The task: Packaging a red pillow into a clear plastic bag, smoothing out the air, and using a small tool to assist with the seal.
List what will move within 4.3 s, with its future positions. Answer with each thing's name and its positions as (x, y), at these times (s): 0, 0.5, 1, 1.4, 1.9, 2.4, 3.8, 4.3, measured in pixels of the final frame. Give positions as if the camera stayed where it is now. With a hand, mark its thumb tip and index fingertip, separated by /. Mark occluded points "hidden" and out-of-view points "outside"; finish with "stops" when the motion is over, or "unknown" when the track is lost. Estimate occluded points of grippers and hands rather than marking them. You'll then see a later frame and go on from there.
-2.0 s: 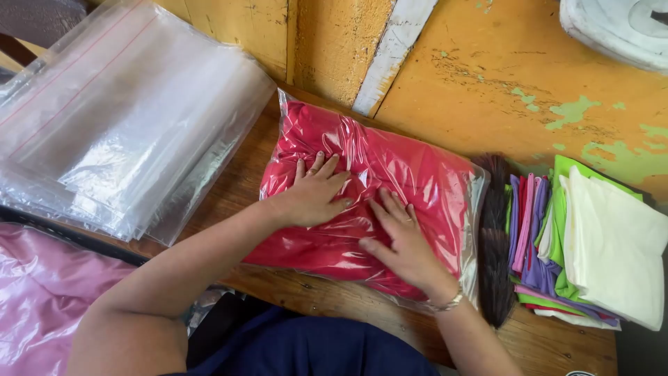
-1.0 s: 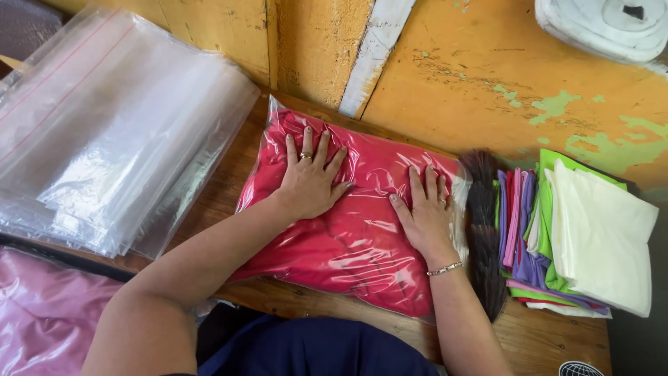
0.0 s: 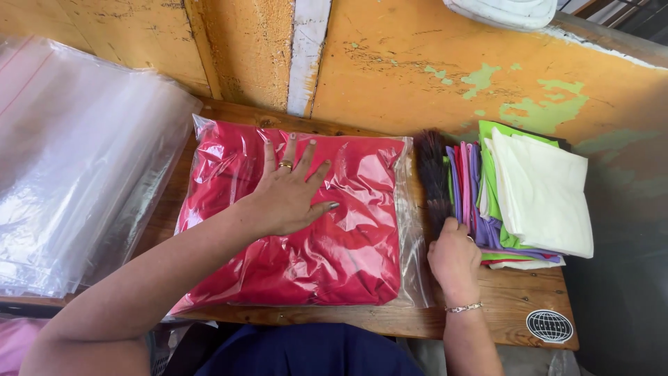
small dark fiber brush: (438, 204) (289, 202) (388, 170) (417, 189) (343, 187) (316, 220) (410, 191) (421, 195)
left hand: (336, 206)/(327, 165) (319, 202)/(307, 136) (324, 202)/(308, 139) (319, 203)/(301, 139) (299, 204)/(287, 136) (310, 202)/(296, 139) (325, 194)/(309, 146) (329, 193)/(312, 156)
right hand: (434, 246)/(447, 232) (330, 263)/(314, 231) (386, 229)/(393, 203) (417, 224)/(423, 210) (364, 232)/(361, 206) (341, 271)/(335, 237) (410, 230)/(416, 215) (421, 236)/(429, 221)

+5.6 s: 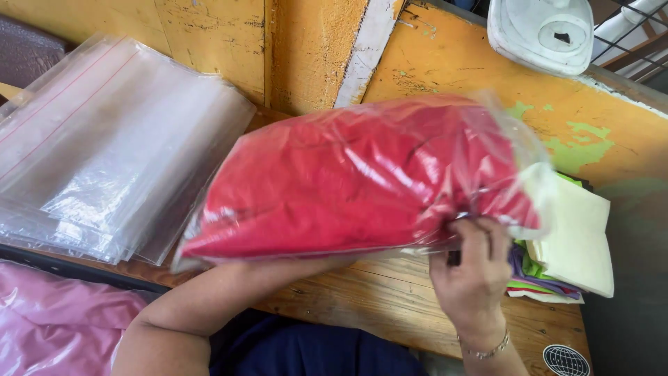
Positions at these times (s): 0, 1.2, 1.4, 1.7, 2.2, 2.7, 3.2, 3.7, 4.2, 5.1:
red pillow in clear plastic bag: (365, 180) (329, 212) (337, 216) (342, 217) (352, 212) (355, 213) (363, 214) stops
small dark fiber brush: (455, 256) (462, 226) (467, 221) (437, 185) (420, 198) (424, 205) (337, 223) (325, 220) (358, 219) (368, 240)
left hand: (366, 282)/(381, 246) (351, 241)/(332, 186) (357, 265)/(342, 216) (385, 234)/(369, 170) (367, 225)/(348, 186) (357, 218)/(339, 175) (351, 224)/(331, 171) (348, 222)/(329, 170) (352, 220)/(332, 168) (371, 234)/(353, 180)
right hand: (441, 238)/(455, 224) (451, 265)/(473, 270) (468, 260)/(477, 261) (434, 252)/(454, 233) (435, 248)/(437, 227) (447, 261)/(444, 236) (384, 278)/(367, 246) (369, 270)/(351, 238) (395, 269)/(382, 240) (395, 302)/(387, 272)

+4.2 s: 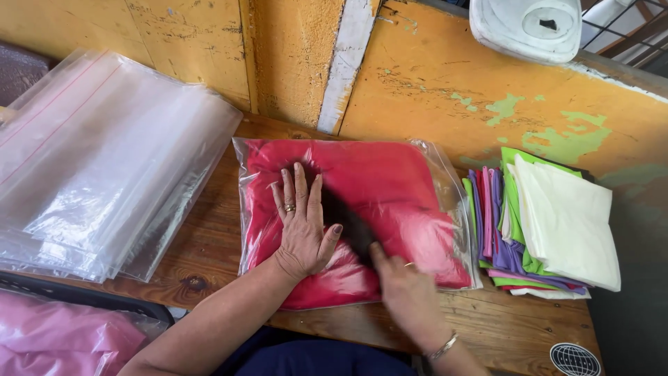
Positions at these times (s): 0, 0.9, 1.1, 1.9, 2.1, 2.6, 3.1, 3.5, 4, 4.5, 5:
red pillow in clear plastic bag: (350, 219) (352, 223) (345, 222) (312, 241) (314, 244) (311, 241) (309, 238) (309, 237) (307, 242) (306, 232) (297, 238)
small dark fiber brush: (350, 225) (359, 244) (445, 222) (454, 228) (459, 218) (463, 236) stops
left hand: (339, 227)/(317, 175) (362, 239)/(340, 185) (360, 254)/(338, 196) (310, 276)/(294, 218) (346, 255)/(342, 204) (370, 188)/(357, 157) (368, 192)/(355, 162) (367, 192)/(355, 162) (371, 186)/(355, 157) (380, 189)/(370, 160) (394, 159)/(383, 152)
right hand: (390, 273)/(376, 244) (392, 307)/(382, 277) (462, 279)/(459, 254) (456, 262)/(471, 256) (437, 242)/(455, 220) (352, 247)/(378, 209) (348, 248)/(374, 209) (349, 247)/(374, 210) (398, 177)/(426, 162) (389, 180)/(413, 171) (389, 183)/(411, 174)

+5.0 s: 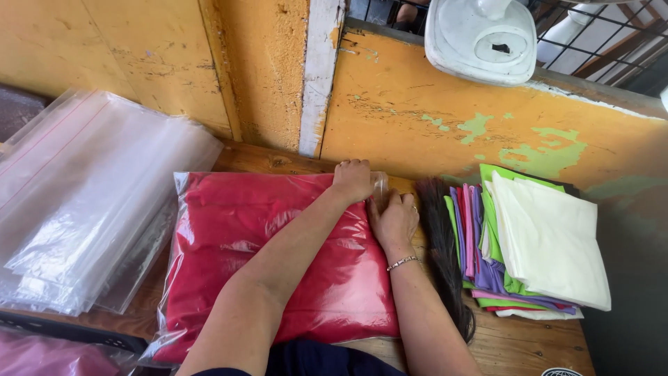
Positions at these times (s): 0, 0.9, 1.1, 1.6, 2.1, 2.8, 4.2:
left hand: (375, 178)/(365, 171) (379, 174)/(379, 169) (381, 172)/(379, 168) (382, 172)/(379, 168) (394, 192)/(398, 188) (394, 190)/(395, 186) (386, 194)/(401, 180)
right hand: (369, 202)/(392, 192) (393, 197)/(391, 195) (381, 194)/(387, 189) (391, 208)/(387, 208) (386, 196)/(391, 190) (385, 193)/(389, 192) (395, 191)/(400, 189)

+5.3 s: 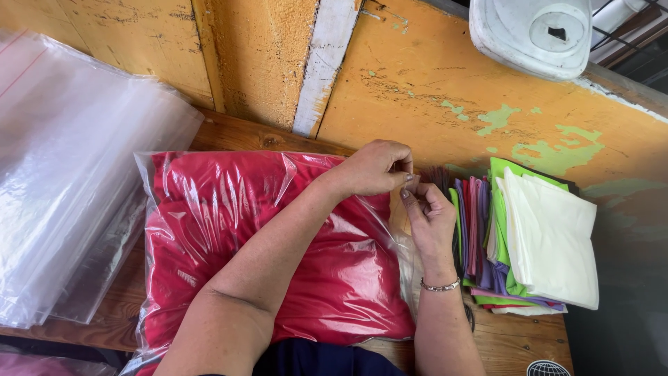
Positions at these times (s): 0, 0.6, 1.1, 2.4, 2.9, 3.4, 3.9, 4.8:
left hand: (409, 179)/(407, 176) (408, 188)/(408, 188) (410, 192)/(413, 185) (405, 187)/(407, 180) (408, 188)/(408, 181) (410, 183)/(413, 181) (411, 187)/(411, 184) (401, 184)/(403, 171)

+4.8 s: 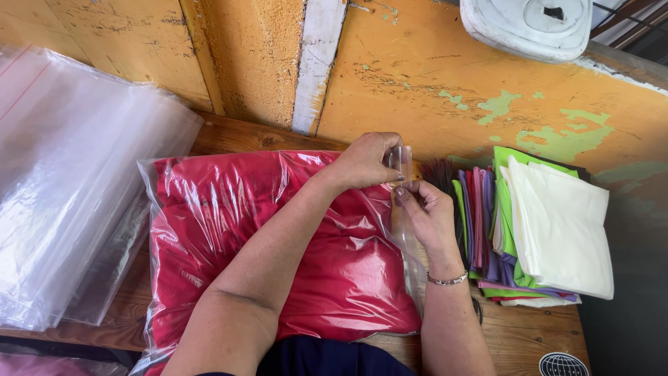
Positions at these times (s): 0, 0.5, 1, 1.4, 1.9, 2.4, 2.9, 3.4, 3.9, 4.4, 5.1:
left hand: (400, 178)/(400, 165) (402, 183)/(406, 169) (404, 182)/(406, 169) (400, 169)/(395, 160) (400, 183)/(399, 166) (399, 182)/(399, 165) (403, 185)/(401, 167) (405, 184)/(402, 170) (405, 173)/(400, 161) (400, 186)/(409, 152) (398, 183)/(409, 157)

